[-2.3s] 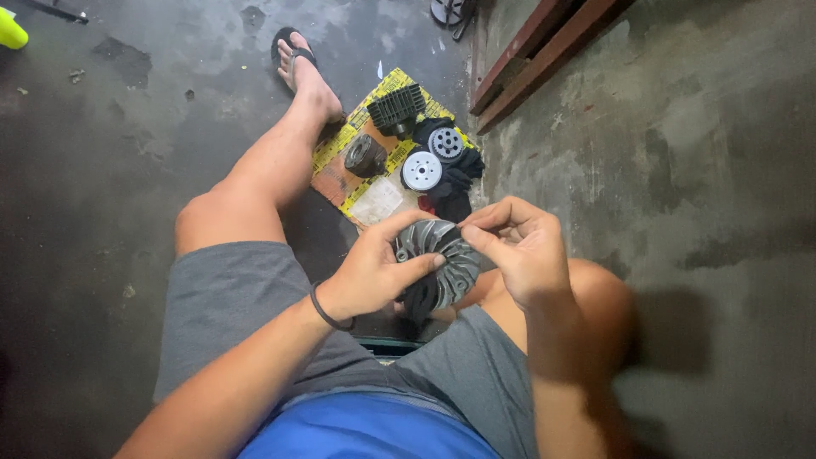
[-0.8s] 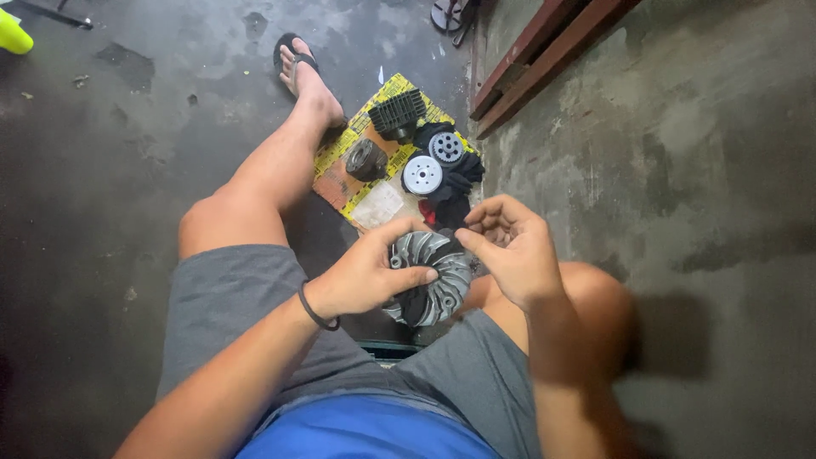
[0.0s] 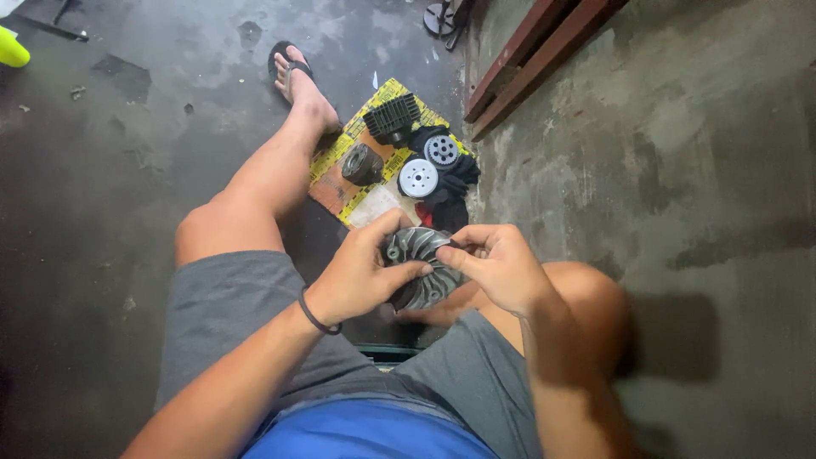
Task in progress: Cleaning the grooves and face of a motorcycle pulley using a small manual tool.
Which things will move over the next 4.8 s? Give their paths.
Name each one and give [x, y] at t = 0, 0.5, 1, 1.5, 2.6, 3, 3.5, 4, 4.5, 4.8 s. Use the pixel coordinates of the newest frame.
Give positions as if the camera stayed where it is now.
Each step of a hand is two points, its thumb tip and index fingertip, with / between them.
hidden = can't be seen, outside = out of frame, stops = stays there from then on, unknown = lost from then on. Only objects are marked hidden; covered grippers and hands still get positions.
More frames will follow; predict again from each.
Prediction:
black sandpaper strip: [440, 252] [438, 248] [432, 249] [436, 243] [436, 248] [429, 257] [443, 234] [458, 232] [444, 237] [445, 235]
left hand: [428, 262]/[415, 239] [432, 264]/[411, 237] [421, 261]/[397, 237] [428, 260]/[404, 236] [430, 263]/[407, 240] [417, 269]/[400, 236] [428, 248]/[414, 216] stops
right hand: [437, 249]/[438, 252] [432, 242]/[432, 226] [436, 242]/[437, 245] [440, 239]/[445, 238] [441, 234]/[436, 227] [441, 241]/[437, 256] [460, 225]/[462, 231] [485, 216]/[490, 217] [451, 224]/[440, 218] [465, 228]/[436, 222]

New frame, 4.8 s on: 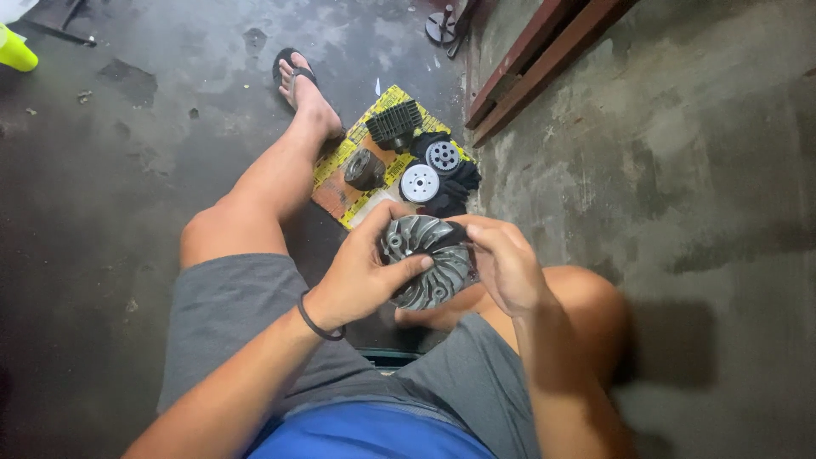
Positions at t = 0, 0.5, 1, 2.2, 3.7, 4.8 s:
black sandpaper strip: [447, 238] [444, 254] [439, 252] [436, 245] stops
left hand: [430, 257]/[418, 223] [426, 272]/[424, 218] [424, 264]/[430, 219] [423, 260]/[431, 213] [422, 263]/[430, 218] [419, 255]/[428, 211]
right hand: [466, 231]/[438, 226] [455, 243]/[437, 229] [452, 237]/[448, 256] [443, 234]/[442, 237] [442, 237]/[442, 245] [443, 235]/[437, 227]

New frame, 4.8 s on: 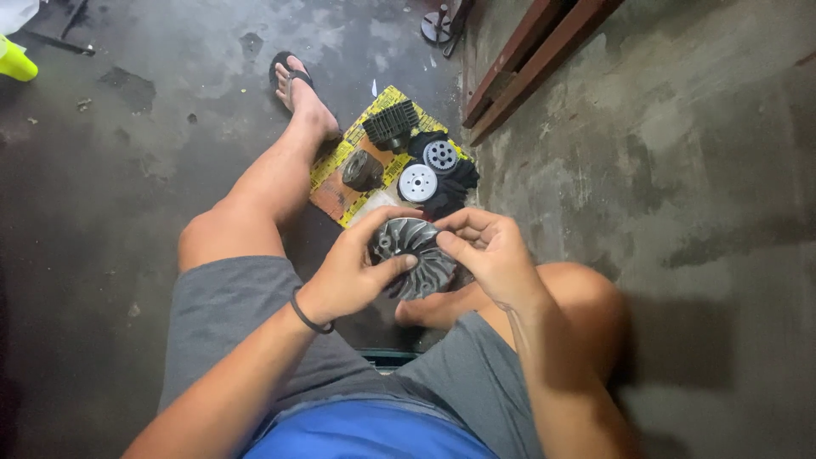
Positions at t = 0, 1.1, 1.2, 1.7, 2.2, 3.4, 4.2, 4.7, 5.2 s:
finned gray metal pulley: [412, 259] [387, 237] [384, 235] [401, 243] [414, 260] [405, 247] [411, 252] stops
black sandpaper strip: [426, 244] [406, 217] [403, 213] [417, 222] [428, 246] [423, 235] [430, 240] stops
left hand: [414, 255]/[422, 210] [397, 241]/[391, 204] [395, 239]/[387, 204] [410, 250]/[402, 220] [422, 261]/[414, 209] [411, 246]/[383, 228] [413, 243]/[404, 226] stops
right hand: [439, 233]/[433, 226] [576, 431]/[572, 326] outside/[601, 395] [461, 229]/[436, 222] [441, 232]/[434, 248] [439, 232]/[423, 249] [445, 232]/[425, 234] [451, 232]/[435, 236] [450, 226]/[430, 247]

